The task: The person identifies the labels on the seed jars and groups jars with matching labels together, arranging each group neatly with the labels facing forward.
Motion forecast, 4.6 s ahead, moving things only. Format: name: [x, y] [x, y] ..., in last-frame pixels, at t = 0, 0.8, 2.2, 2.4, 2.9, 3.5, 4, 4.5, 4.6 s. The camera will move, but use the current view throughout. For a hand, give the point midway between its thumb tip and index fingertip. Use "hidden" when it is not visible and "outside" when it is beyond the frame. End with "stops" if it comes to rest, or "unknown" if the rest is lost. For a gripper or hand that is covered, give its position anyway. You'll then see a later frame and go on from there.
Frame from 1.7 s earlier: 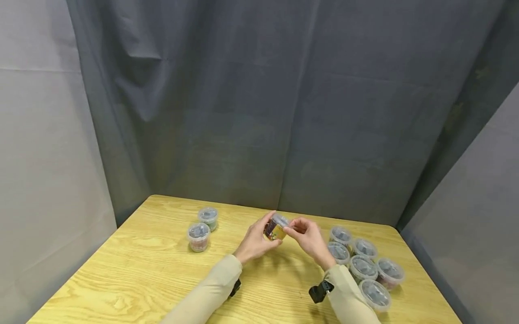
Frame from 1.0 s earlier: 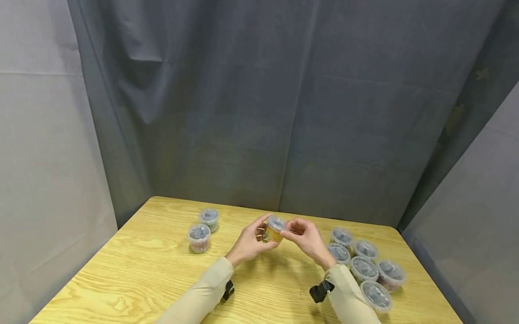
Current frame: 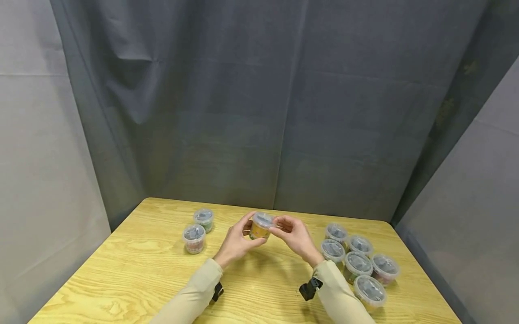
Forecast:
seed jar with orange label: [260, 226] [257, 228] [211, 248] [203, 253] [186, 262] [182, 261] stops
left hand: [270, 223] [265, 224] [213, 244] [204, 249] [186, 258] [181, 260] stops
right hand: [278, 225] [274, 226] [226, 243] [218, 248] [201, 258] [197, 259] stops

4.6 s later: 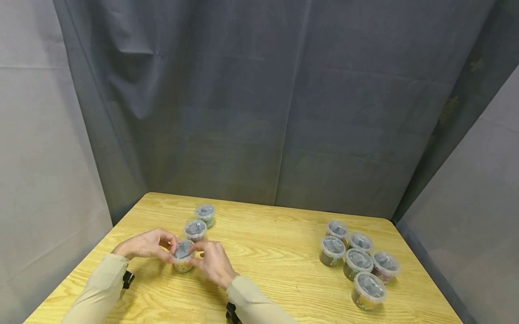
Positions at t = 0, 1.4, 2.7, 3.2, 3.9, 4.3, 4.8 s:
left hand: [183, 255] [215, 229] [275, 234] [300, 237] [329, 249] stops
right hand: [197, 255] [249, 238] [300, 235] [331, 233] [335, 247] [334, 252] [334, 253]

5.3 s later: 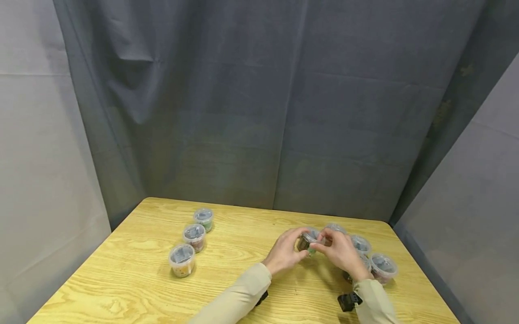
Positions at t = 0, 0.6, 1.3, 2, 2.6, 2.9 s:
seed jar with teal label: [309, 241] [288, 231] [272, 227] [267, 222] [260, 222] [258, 217]
left hand: [316, 238] [296, 228] [283, 221] [277, 218] [270, 219] [267, 214]
right hand: [320, 242] [301, 229] [288, 223] [283, 219] [276, 218] [272, 214]

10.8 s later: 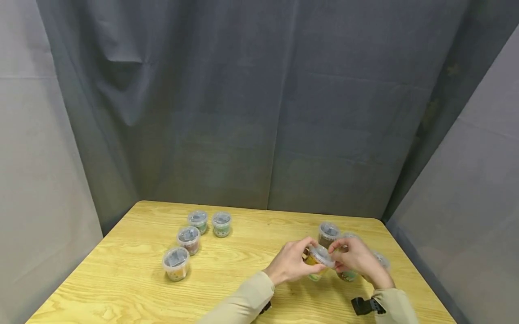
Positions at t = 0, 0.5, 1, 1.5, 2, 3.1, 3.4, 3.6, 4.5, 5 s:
seed jar with orange label: [319, 261] [295, 245] [288, 238] [282, 232] [276, 230] [272, 228] [271, 229] [271, 228] [269, 231] [259, 236]
left hand: [327, 255] [303, 236] [295, 230] [290, 227] [285, 225] [280, 223] [279, 224] [279, 224] [275, 223] [266, 226]
right hand: [334, 251] [311, 238] [304, 235] [297, 230] [294, 230] [290, 225] [288, 225] [288, 225] [285, 228] [275, 232]

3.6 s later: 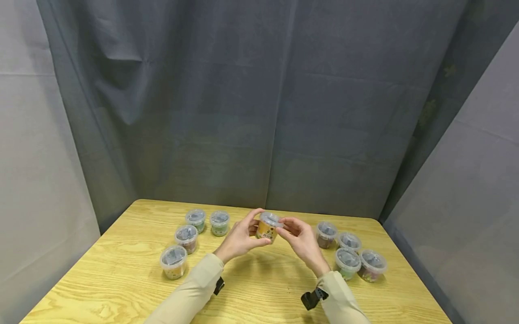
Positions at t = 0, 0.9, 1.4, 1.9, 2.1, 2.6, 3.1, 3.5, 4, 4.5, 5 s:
seed jar with orange label: [268, 227] [266, 230] [256, 234] [249, 236] [245, 237] [238, 241] [225, 248] [219, 256] [210, 262] [206, 264] [206, 264]
left hand: [276, 223] [273, 222] [263, 225] [254, 229] [250, 230] [241, 236] [229, 244] [225, 249] [217, 254] [213, 255] [213, 256]
right hand: [285, 224] [282, 227] [273, 231] [264, 232] [261, 233] [251, 238] [240, 248] [235, 255] [226, 263] [222, 263] [221, 264]

